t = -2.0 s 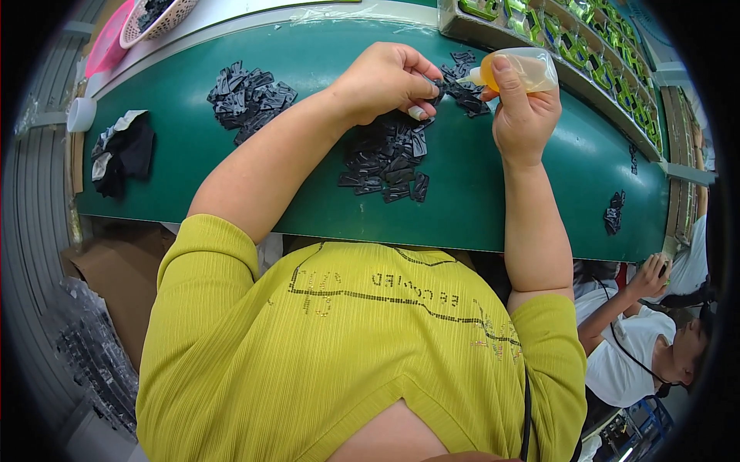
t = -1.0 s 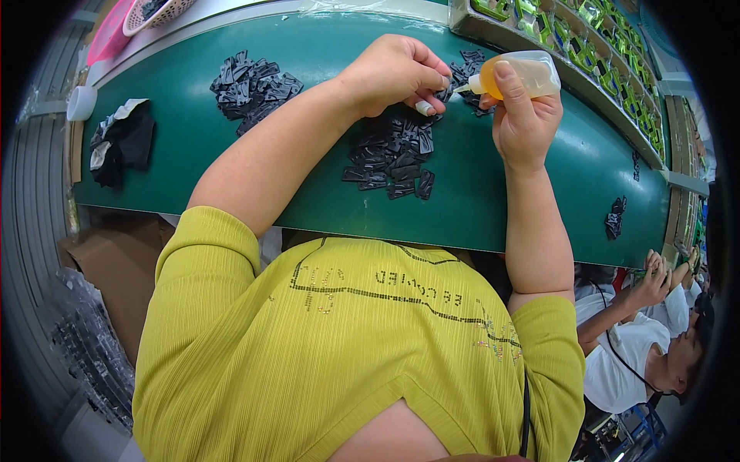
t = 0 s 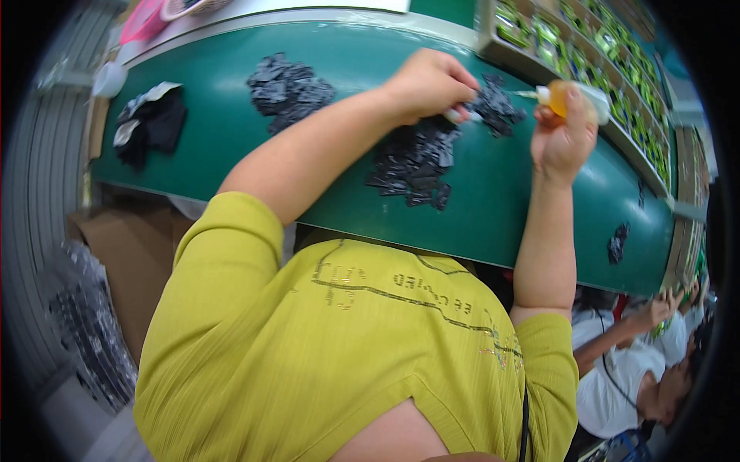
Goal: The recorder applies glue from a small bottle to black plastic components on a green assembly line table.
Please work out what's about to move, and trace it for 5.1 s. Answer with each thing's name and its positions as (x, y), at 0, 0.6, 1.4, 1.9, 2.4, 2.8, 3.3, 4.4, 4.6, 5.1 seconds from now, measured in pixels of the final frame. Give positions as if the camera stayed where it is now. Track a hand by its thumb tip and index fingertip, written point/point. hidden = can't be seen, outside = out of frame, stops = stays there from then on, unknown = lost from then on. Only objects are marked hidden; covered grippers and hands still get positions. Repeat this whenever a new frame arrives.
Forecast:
small squeeze bottle of amber glue: (575, 102) (570, 102) (566, 102) (561, 99) (548, 105) (541, 102) (534, 99) (523, 101) (519, 102) (576, 102)
small black plastic piece: hidden hidden (353, 96) (449, 72) (459, 98) (460, 105) (461, 108) (460, 112) (460, 112) (487, 90)
left hand: (478, 97)/(476, 90) (331, 83)/(329, 66) (365, 81)/(356, 65) (447, 84)/(447, 77) (465, 107)/(466, 93) (459, 99)/(464, 96) (463, 104)/(466, 99) (465, 101)/(464, 101) (466, 102)/(465, 102) (484, 91)/(489, 83)
right hand: (572, 92)/(568, 86) (570, 93)/(563, 87) (563, 92)/(557, 86) (558, 92)/(552, 86) (544, 96)/(538, 89) (531, 94)/(528, 87) (522, 91)/(519, 84) (509, 97)/(509, 87) (504, 98)/(505, 88) (576, 95)/(571, 86)

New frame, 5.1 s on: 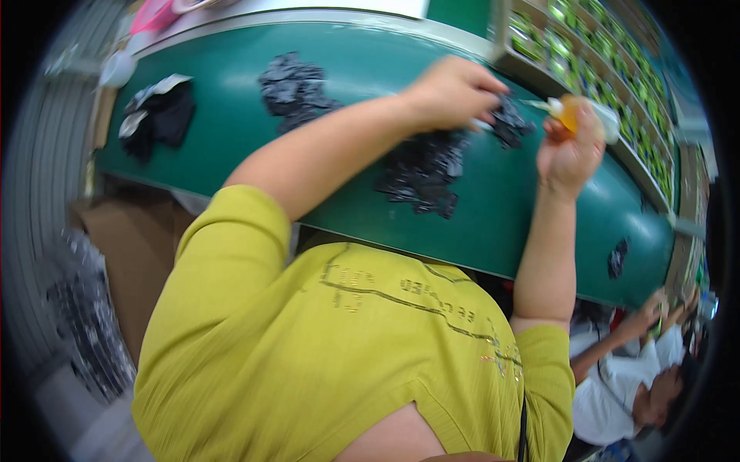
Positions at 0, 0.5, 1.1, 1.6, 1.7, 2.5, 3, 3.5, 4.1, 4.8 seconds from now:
small squeeze bottle of amber glue: (586, 119) (587, 121) (571, 117) (564, 119) (564, 117) (558, 121) (553, 116) (549, 116) (543, 120) (536, 115)
small black plastic piece: hidden hidden (397, 59) (471, 101) (471, 105) (475, 116) (478, 119) stops
left hand: (496, 103)/(501, 95) (321, 48)/(297, 42) (416, 51)/(404, 46) (475, 94)/(473, 95) (476, 98)/(474, 98) (478, 113)/(482, 106) (480, 119)/(480, 111) (479, 119)/(479, 113) (480, 114)/(478, 109) (482, 113)/(479, 111)
right hand: (586, 112)/(582, 103) (590, 112)/(581, 106) (570, 110)/(565, 104) (562, 111)/(555, 102) (562, 110)/(554, 101) (551, 112)/(548, 103) (543, 109)/(539, 101) (537, 109)/(537, 100) (537, 114)/(532, 105) (522, 110)/(524, 103)

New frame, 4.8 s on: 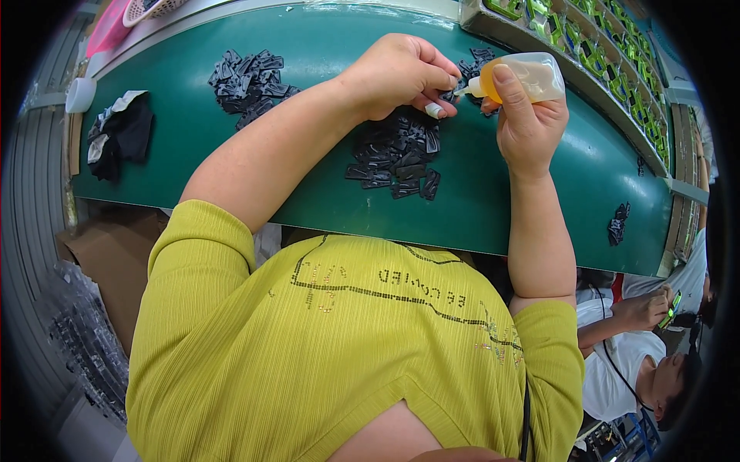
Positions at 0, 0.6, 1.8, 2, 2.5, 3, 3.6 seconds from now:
small squeeze bottle of amber glue: (520, 79) (591, 84) (326, 77) (325, 81) (334, 85) (336, 90) (344, 86)
small black plastic piece: (451, 92) (472, 58) hidden hidden hidden hidden hidden
small pile of black plastic pieces: (476, 77) (476, 77) (477, 84) (525, 113) (630, 170) (637, 174) hidden
left hand: (458, 81)/(455, 78) (482, 55)/(481, 40) (351, 82)/(342, 62) (349, 88)/(342, 64) (358, 92)/(347, 68) (357, 97)/(348, 72) (371, 101)/(357, 90)
right hand: (503, 74)/(505, 65) (598, 81)/(587, 68) (443, 74)/(451, 52) (499, 97)/(501, 84) (634, 159)/(633, 160) (615, 149)/(619, 151) unknown

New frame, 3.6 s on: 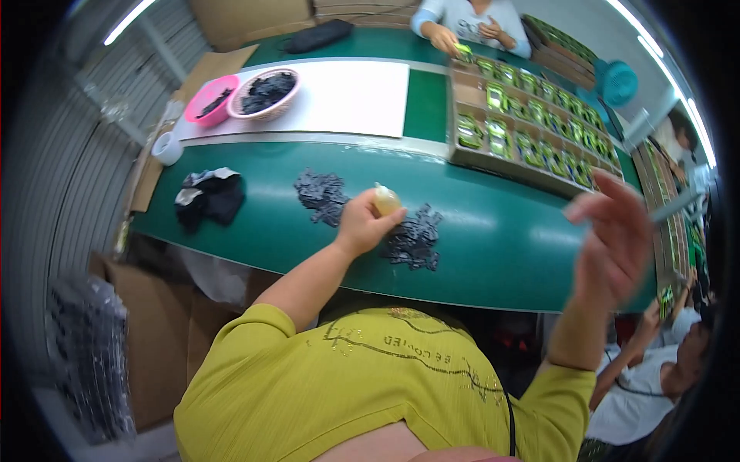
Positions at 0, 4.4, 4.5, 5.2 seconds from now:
small squeeze bottle of amber glue: (386, 202) (385, 186) stops
left hand: (402, 212)/(393, 206) (227, 264)/(235, 233) (285, 282)/(283, 260) (374, 258)/(373, 252)
right hand: (590, 239)/(622, 174) (618, 330)/(628, 290) (562, 298)/(563, 272) (417, 211)/(424, 180)

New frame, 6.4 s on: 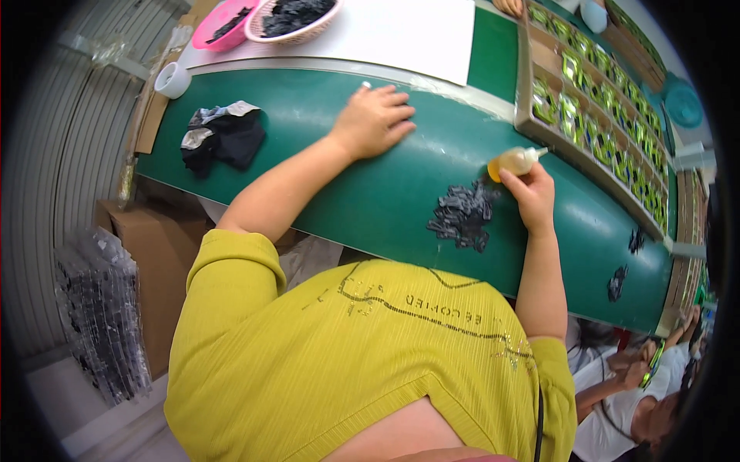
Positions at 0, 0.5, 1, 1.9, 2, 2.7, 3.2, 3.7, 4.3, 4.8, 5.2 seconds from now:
small squeeze bottle of amber glue: (512, 163) (549, 162) (594, 178) (569, 137) (563, 123) (565, 124) (537, 121) (539, 125) (522, 119) stops
small black plastic piece: hidden hidden (455, 144) (489, 140) (486, 137) (478, 139) (479, 145) stops
large pile of black plastic pieces: (464, 215) (470, 216) (475, 193) stops
left hand: (406, 127)/(406, 107) (475, 251)/(496, 204) (482, 148)/(475, 137) (493, 148)/(487, 142) (489, 143)/(485, 136) (480, 145)/(481, 134) (480, 149)/(479, 141) stops
right hand: (503, 171)/(507, 157) (536, 156)/(536, 144) (573, 171)/(578, 157) (580, 144)/(563, 127) (577, 135)/(561, 117) (588, 145)/(569, 124) (543, 139)/(542, 127) (543, 142)/(547, 131) (519, 135)/(524, 131) unknown

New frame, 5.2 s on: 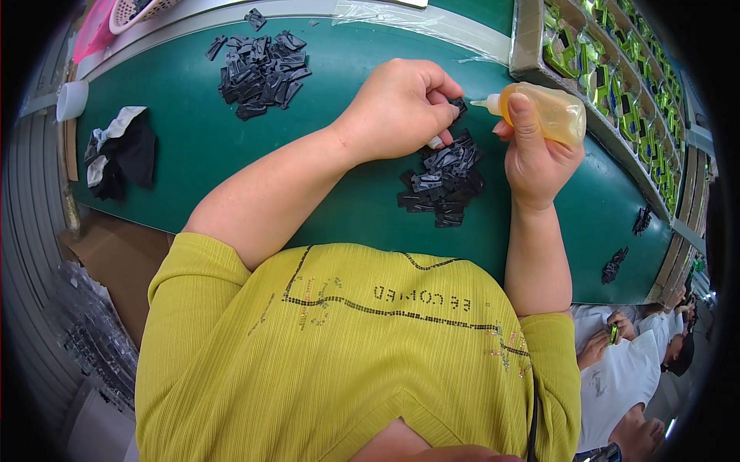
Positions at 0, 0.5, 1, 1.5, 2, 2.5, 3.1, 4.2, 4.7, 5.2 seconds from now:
small squeeze bottle of amber glue: (541, 113) (540, 118) (531, 120) (551, 108) (549, 102) (590, 175) (566, 348) (508, 430) (502, 440) (538, 416)
small black plastic piece: (458, 107) (456, 106) (455, 108) (443, 113) (449, 103) (436, 97) (421, 74) (422, 64) (417, 64) (426, 76)
left hand: (453, 111)/(454, 99) (454, 104)/(454, 95) (453, 107)/(453, 96) (445, 110)/(446, 100) (447, 101)/(448, 91) (436, 89)/(440, 78) (423, 64)/(429, 56) (423, 57)/(430, 47) (422, 58)/(429, 46) (426, 69)/(433, 58)
right hand: (519, 100)/(525, 92) (522, 108)/(524, 98) (508, 110)/(512, 100) (554, 101)/(539, 94) (559, 93)/(535, 81) (603, 168)/(581, 159) (576, 352)/(569, 340) (513, 436)/(511, 431) (506, 447)/(511, 437) (545, 423)/(551, 404)

